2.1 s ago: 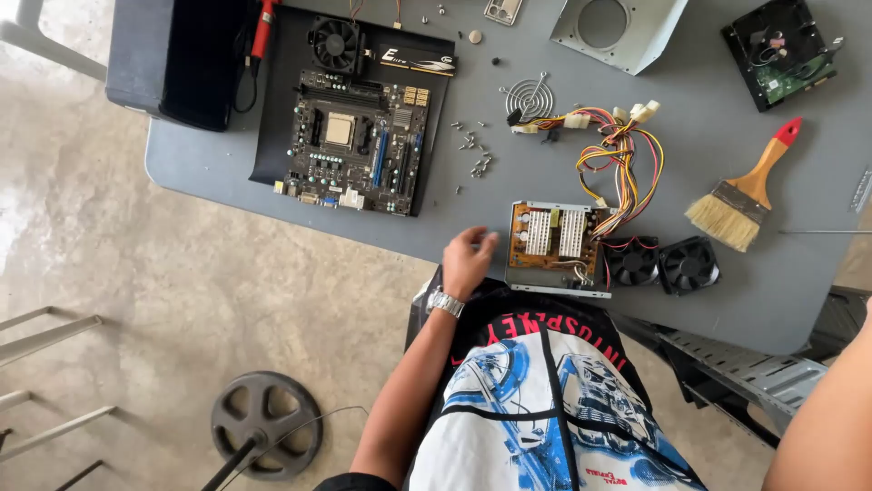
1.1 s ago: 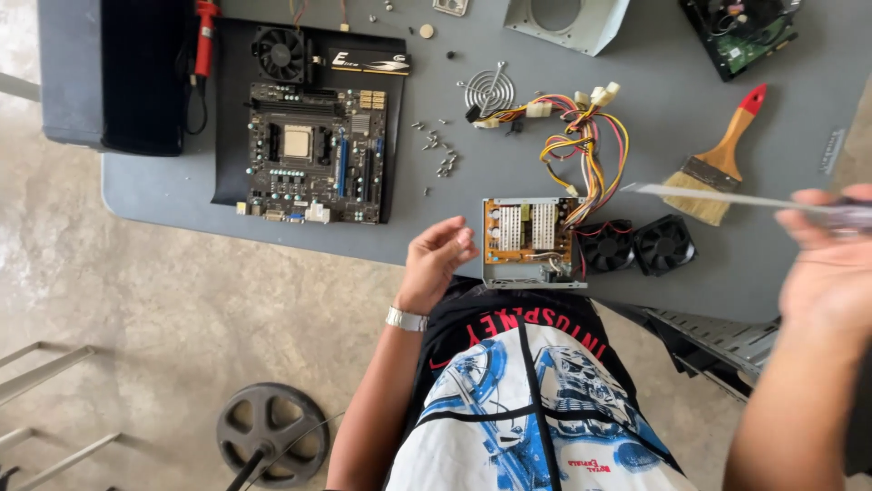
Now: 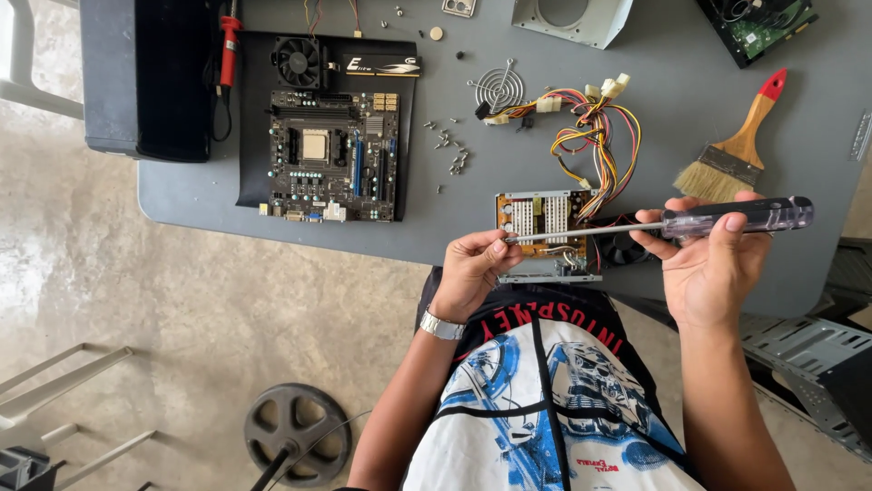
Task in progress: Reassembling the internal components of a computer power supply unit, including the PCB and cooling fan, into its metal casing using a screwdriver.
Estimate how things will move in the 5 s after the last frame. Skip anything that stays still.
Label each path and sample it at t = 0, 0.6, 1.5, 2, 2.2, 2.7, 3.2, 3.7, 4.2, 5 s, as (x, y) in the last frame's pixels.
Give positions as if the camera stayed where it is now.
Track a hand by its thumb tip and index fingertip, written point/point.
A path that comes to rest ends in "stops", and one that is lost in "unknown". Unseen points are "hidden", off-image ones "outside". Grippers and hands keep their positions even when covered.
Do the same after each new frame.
screwdriver with clear purple handle: (662, 225) (666, 224) (559, 209) (549, 206) (549, 204) (544, 206) (516, 200) (519, 201) (513, 203) (506, 211)
small silver screw: (508, 240) (512, 244) (492, 203) hidden hidden hidden hidden hidden hidden hidden
left hand: (503, 248)/(507, 235) (515, 257)/(513, 240) (533, 224)/(495, 207) (532, 225)/(495, 205) (532, 224)/(495, 204) (533, 226)/(495, 204) (509, 218)/(500, 193) (509, 212)/(520, 183) (501, 210)/(509, 195) (514, 206)/(510, 200)
right hand: (738, 216)/(736, 197) (705, 221)/(735, 191) (545, 215)/(584, 187) (539, 210)/(570, 186) (537, 211)/(569, 186) (524, 210)/(556, 188) (482, 206)/(516, 177) (505, 211)/(517, 158) (488, 216)/(513, 170) (497, 211)/(483, 182)

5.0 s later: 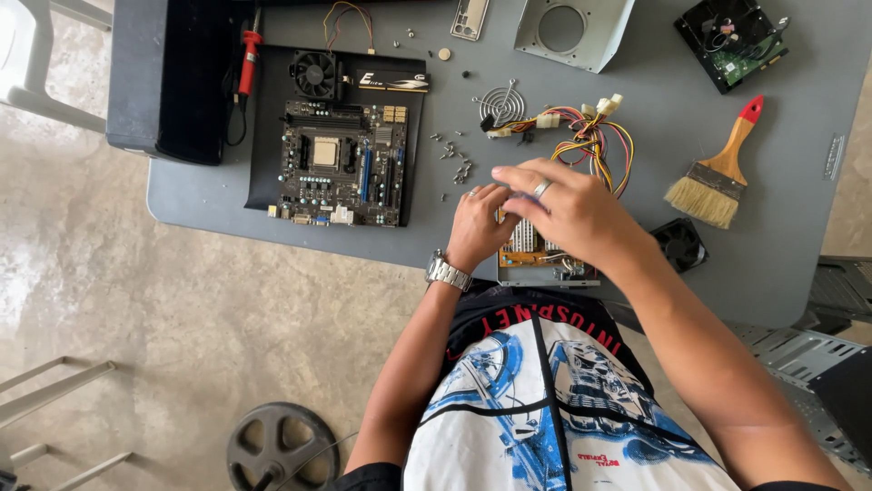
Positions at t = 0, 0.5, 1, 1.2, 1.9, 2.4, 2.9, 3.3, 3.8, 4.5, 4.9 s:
screwdriver with clear purple handle: (515, 199) (515, 188) (538, 202) (534, 199) (521, 189) (513, 206) (516, 195) (525, 191) (525, 203) (551, 198) (561, 198)
left hand: (516, 210)/(513, 204) (509, 203)/(506, 207) (518, 208)/(521, 208) (520, 206)/(522, 205) (515, 203)/(512, 206) (510, 210)/(511, 210) (513, 207)/(511, 209) (482, 217)/(490, 189) (450, 202)/(442, 192) (463, 195)/(451, 179) (462, 220)/(440, 196)
right hand: (507, 200)/(495, 171) (514, 182)/(526, 162) (499, 201)/(503, 144) (524, 196)/(501, 166) (528, 196)/(500, 167) (526, 210)/(532, 203) (521, 199)/(519, 183) (521, 200)/(515, 179) (518, 216)/(527, 189) (545, 210)/(570, 183) (557, 208)/(595, 181)

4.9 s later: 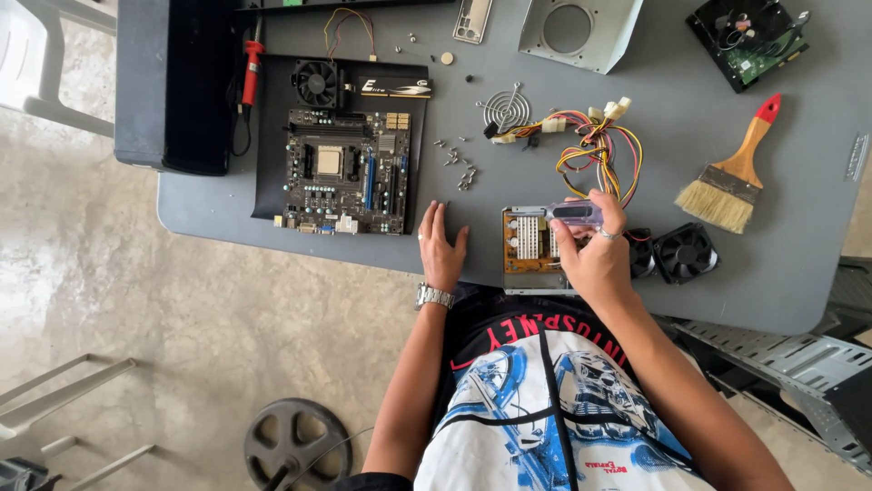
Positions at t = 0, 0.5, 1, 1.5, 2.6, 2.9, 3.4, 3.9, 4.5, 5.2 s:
screwdriver with clear purple handle: (561, 213) (556, 213) (547, 230) (590, 244) (603, 253) (585, 258) (571, 259) (560, 263) (531, 277) (512, 282)
small silver screw: hidden hidden (441, 241) (466, 255) (505, 270) (511, 272) (510, 271) (508, 271) hidden hidden
left hand: (465, 228)/(442, 205) (453, 205)/(448, 202) (444, 245)/(436, 236) (466, 260)/(467, 252) (496, 282)/(493, 262) (514, 279)/(499, 247) (509, 273)/(502, 247) (508, 273)/(501, 248) (502, 278)/(499, 247) (509, 279)/(513, 274)
right hand: (558, 222)/(596, 196) (551, 225)/(584, 197) (538, 240)/(560, 217) (618, 247)/(694, 204) (622, 255)/(684, 218) (592, 262)/(646, 224) (576, 265)/(620, 227) (564, 273)/(598, 241) (530, 283)/(533, 256) (523, 287)/(513, 276)

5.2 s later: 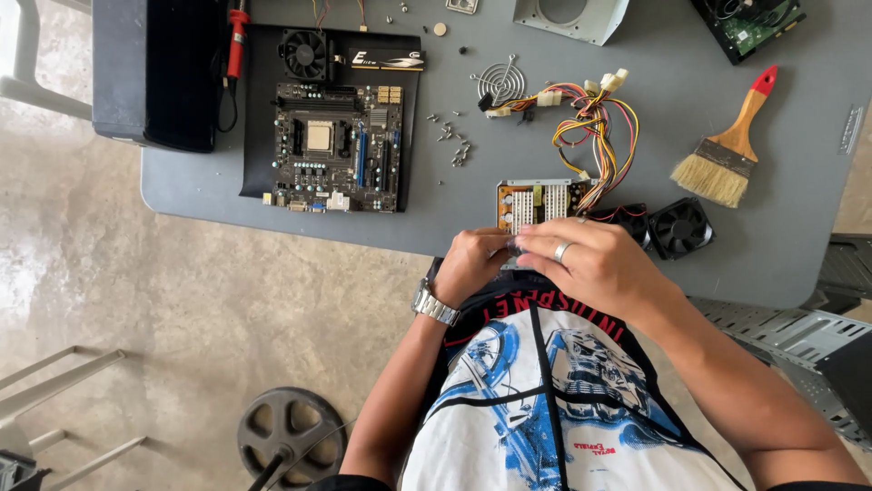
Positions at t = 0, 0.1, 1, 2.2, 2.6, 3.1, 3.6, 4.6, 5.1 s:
screwdriver with clear purple handle: (515, 245) (524, 249) (514, 251) (510, 251) hidden hidden hidden (499, 250) (517, 273)
left hand: (508, 253)/(513, 248) (518, 253)/(519, 244) (495, 256)/(493, 257) (508, 259)/(492, 256) (512, 255)/(499, 259) (505, 257)/(505, 258) (508, 241)/(496, 251) (511, 257)/(504, 254) (526, 265)/(526, 259)
right hand: (526, 251)/(516, 239) (518, 252)/(537, 244) (517, 266)/(507, 241) (515, 269)/(513, 243) (513, 267)/(538, 263) (523, 252)/(510, 256) (539, 237)/(510, 235) (529, 245)/(493, 242) (514, 284)/(519, 271)

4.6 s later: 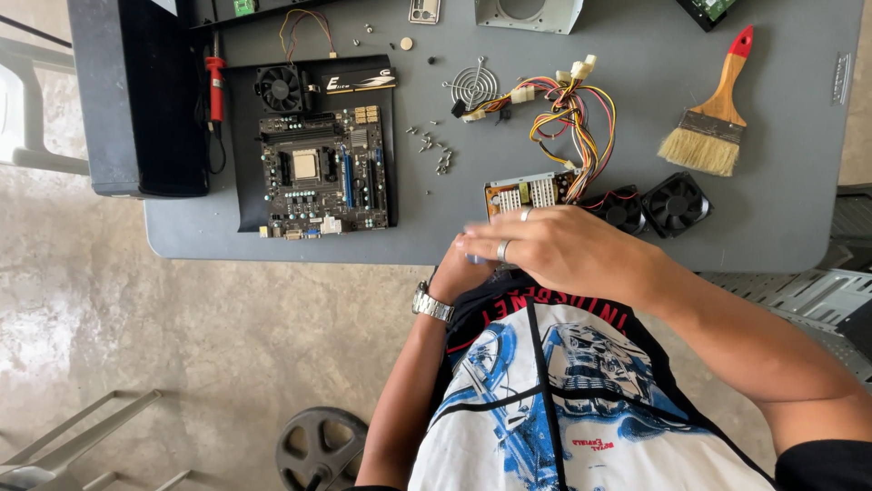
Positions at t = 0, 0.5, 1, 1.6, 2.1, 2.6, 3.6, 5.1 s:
screwdriver with clear purple handle: (477, 258) (501, 277) (499, 270) (514, 267) (515, 271) (525, 266) (533, 263) (617, 195)
left hand: (505, 257)/(498, 255) (519, 263)/(519, 258) (482, 250)/(493, 223) (448, 170)/(448, 166) (437, 153)/(434, 153) (443, 156)/(443, 164) (448, 169)/(441, 173) (464, 224)/(463, 223)
right hand: (506, 249)/(471, 250) (499, 288)/(503, 274) (493, 290)/(497, 266) (515, 295)/(514, 275) (516, 295)/(510, 276) (522, 284)/(509, 260) (532, 279)/(518, 252) (687, 186)/(730, 160)

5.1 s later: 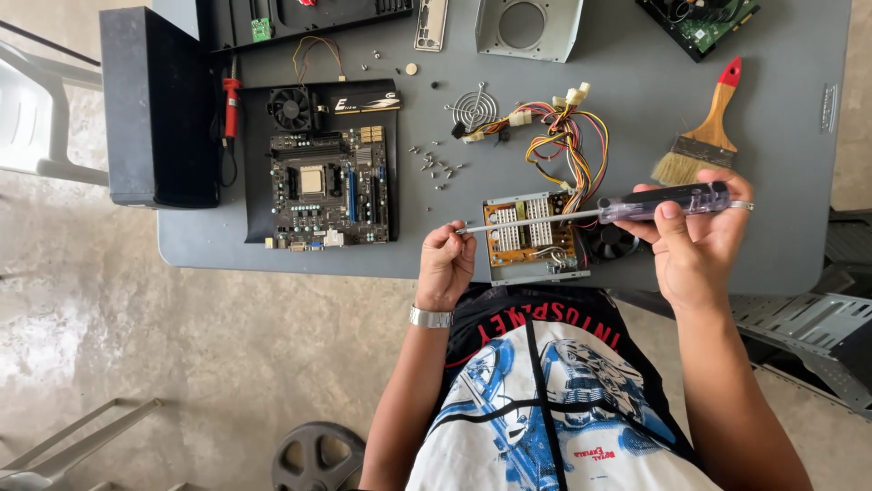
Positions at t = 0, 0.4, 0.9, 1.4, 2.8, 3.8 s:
screwdriver with clear purple handle: (599, 213) (625, 218) (652, 219) (707, 232) (628, 250) (617, 243)
small silver screw: (459, 232) (475, 228) (505, 233) (580, 232) (585, 245) (580, 243)
left hand: (458, 238)/(457, 237) (475, 237)/(471, 233) (498, 242)/(494, 233) (547, 259)/(539, 226) (553, 266)/(544, 231) (551, 266)/(542, 231)
right hand: (664, 205)/(704, 181) (692, 219)/(743, 191) (718, 216)/(767, 187) (768, 226)/(827, 207) (612, 261)/(638, 242) (651, 240)/(626, 231)

